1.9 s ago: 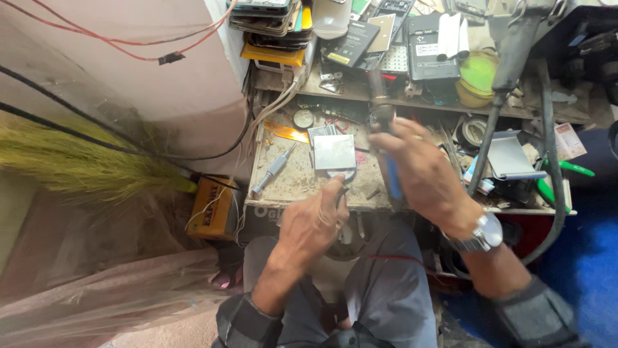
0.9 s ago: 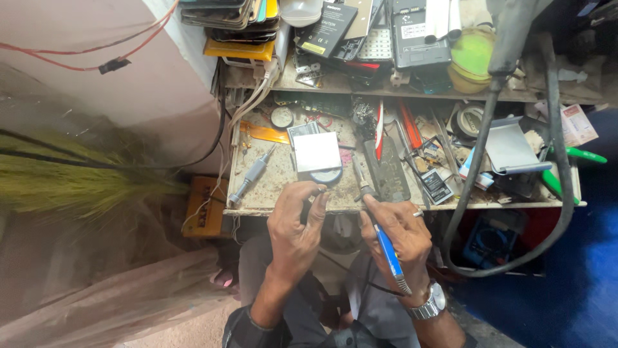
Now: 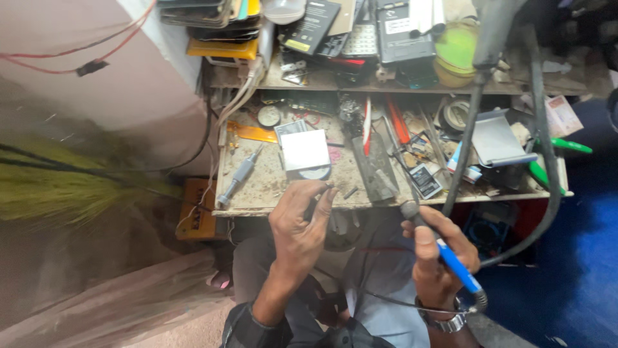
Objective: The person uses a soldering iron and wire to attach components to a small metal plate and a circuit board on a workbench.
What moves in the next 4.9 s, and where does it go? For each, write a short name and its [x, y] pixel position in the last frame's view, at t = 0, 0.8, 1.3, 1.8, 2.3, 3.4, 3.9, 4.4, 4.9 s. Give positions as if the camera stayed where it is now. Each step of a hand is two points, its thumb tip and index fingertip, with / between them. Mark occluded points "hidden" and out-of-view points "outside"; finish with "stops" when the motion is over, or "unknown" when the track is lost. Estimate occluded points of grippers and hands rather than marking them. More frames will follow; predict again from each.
blue-handled soldering iron: [428, 230] [431, 237] [423, 239] [421, 239] [415, 242] [420, 238] stops
short thin black wire: [323, 189] [371, 178] stops
left hand: [332, 192]/[326, 186] [368, 185]/[366, 176] stops
right hand: [419, 228]/[425, 209] [424, 234]/[427, 218] [417, 233]/[419, 220] [416, 234]/[417, 221] [404, 241]/[405, 230] [418, 235]/[418, 220] stops

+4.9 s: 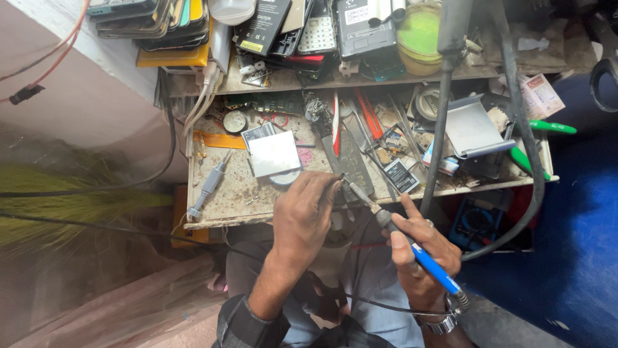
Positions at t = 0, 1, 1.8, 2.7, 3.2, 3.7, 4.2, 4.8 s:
blue-handled soldering iron: [400, 235] [398, 237] [416, 216] [384, 193] [387, 187] [380, 192] [387, 191] [407, 233]
short thin black wire: [340, 178] [340, 177] hidden [336, 193] [338, 187] [344, 189] [342, 180] [340, 178]
left hand: [338, 185]/[334, 177] [336, 186]/[334, 176] [328, 200]/[332, 179] [335, 202]/[334, 188] [322, 196]/[332, 177] [332, 196]/[336, 179] [323, 198]/[334, 177] [323, 194]/[332, 173]
right hand: [396, 233]/[399, 215] [394, 235]/[395, 217] [414, 234]/[414, 204] [351, 211]/[377, 188] [362, 199]/[378, 181] [359, 203]/[373, 185] [359, 200]/[379, 182] [405, 241]/[411, 216]

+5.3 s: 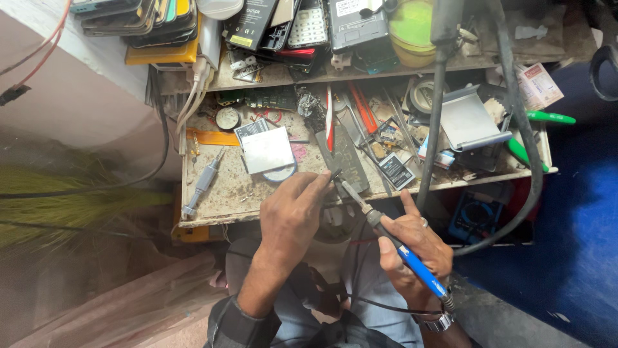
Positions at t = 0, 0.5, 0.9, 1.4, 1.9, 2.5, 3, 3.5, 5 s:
right hand: [383, 234]/[384, 218] [378, 239]/[382, 221] [376, 243]/[374, 226] [378, 240]/[379, 222] [377, 240]/[380, 222] [390, 233]/[392, 210] stops

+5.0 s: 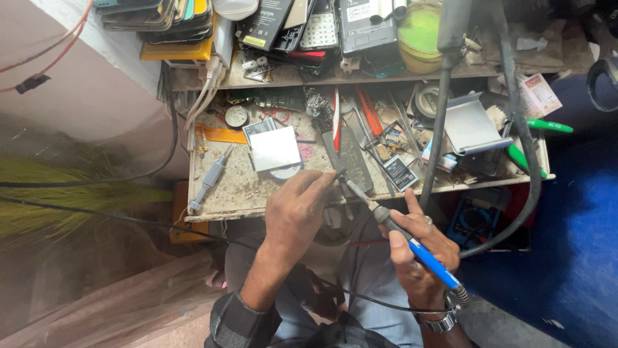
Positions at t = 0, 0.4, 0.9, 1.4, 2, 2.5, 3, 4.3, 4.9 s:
blue-handled soldering iron: [399, 232] [410, 230] [378, 219] [341, 204] [356, 194] [356, 196] [371, 197] [386, 182] [353, 175]
short thin black wire: [340, 173] [334, 175] [275, 188] [296, 214] [305, 210] [307, 222] [323, 221] [339, 198] [317, 194]
small silver metal plate: [275, 148] [275, 148] [275, 148] [275, 148] [275, 148] [275, 148] [275, 148] [268, 157] [245, 184]
left hand: [326, 188]/[333, 172] [330, 188]/[330, 171] [272, 194]/[273, 185] [293, 221]/[295, 212] [285, 224]/[277, 206] [289, 235]/[284, 220] [301, 250]/[296, 226] [276, 179]/[241, 124] [272, 203]/[235, 151]
right hand: [394, 231]/[397, 212] [408, 235]/[410, 212] [364, 231]/[371, 207] [317, 224]/[329, 203] [334, 217]/[347, 194] [334, 221]/[350, 198] [340, 221]/[365, 195] [350, 203]/[377, 179] [320, 191]/[344, 168]

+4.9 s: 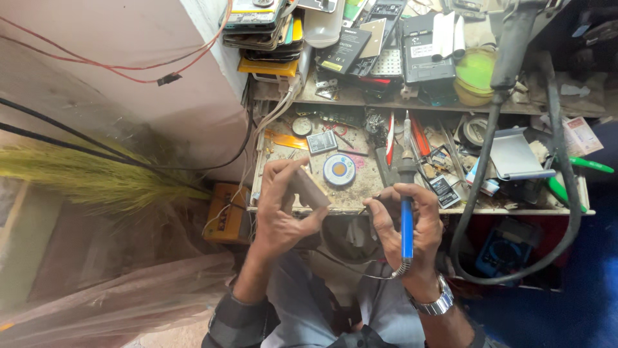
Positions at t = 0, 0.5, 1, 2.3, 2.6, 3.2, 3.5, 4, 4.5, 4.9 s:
blue-handled soldering iron: [407, 191] [389, 183] [355, 189] [365, 205] [369, 205] [361, 206] [361, 207] [362, 208] [372, 204] [380, 209]
short thin black wire: [371, 205] [358, 196] [333, 196] [336, 205] [340, 204] [332, 205] [332, 205] [329, 204] [334, 195] [335, 200]
small silver metal plate: [308, 189] [298, 195] [283, 207] [301, 218] [304, 223] [312, 216] [314, 214] [315, 215] [318, 217] [324, 227]
left hand: [327, 209]/[305, 159] [307, 194]/[299, 182] [296, 211]/[293, 201] [307, 236]/[302, 197] [323, 236]/[305, 200] [308, 229]/[306, 211] [311, 229]/[309, 210] [317, 228]/[309, 207] [345, 235]/[307, 207] [332, 231]/[327, 211]
right hand: [372, 203]/[400, 184] [360, 200]/[380, 178] [338, 204]/[346, 183] [349, 214]/[356, 204] [351, 210]/[360, 203] [343, 215]/[353, 206] [339, 214]/[354, 208] [338, 215]/[355, 209] [345, 206]/[365, 205] [349, 211]/[372, 211]

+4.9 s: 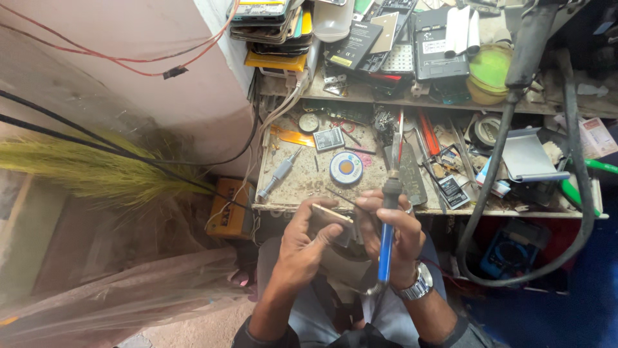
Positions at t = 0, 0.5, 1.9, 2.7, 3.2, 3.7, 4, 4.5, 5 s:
blue-handled soldering iron: [390, 208] [392, 221] [387, 219] [392, 215] [398, 209] [400, 207] [401, 208] [402, 208] [386, 207]
small silver metal plate: [331, 224] [333, 238] [326, 235] [325, 239] [329, 244] [328, 246] [329, 245] [322, 252] [311, 253]
left hand: [339, 228]/[335, 208] [334, 238]/[335, 230] [336, 228]/[329, 223] [336, 230]/[329, 221] [341, 237]/[345, 223] [342, 237]/[344, 223] [342, 237]/[345, 224] [325, 233]/[323, 226] [303, 221]/[316, 222]
right hand: [357, 209]/[382, 209] [356, 219]/[385, 222] [355, 221]/[381, 221] [361, 219]/[387, 219] [364, 216]/[393, 211] [366, 217]/[397, 211] [366, 217]/[397, 212] [368, 214]/[398, 211] [357, 211]/[379, 209]

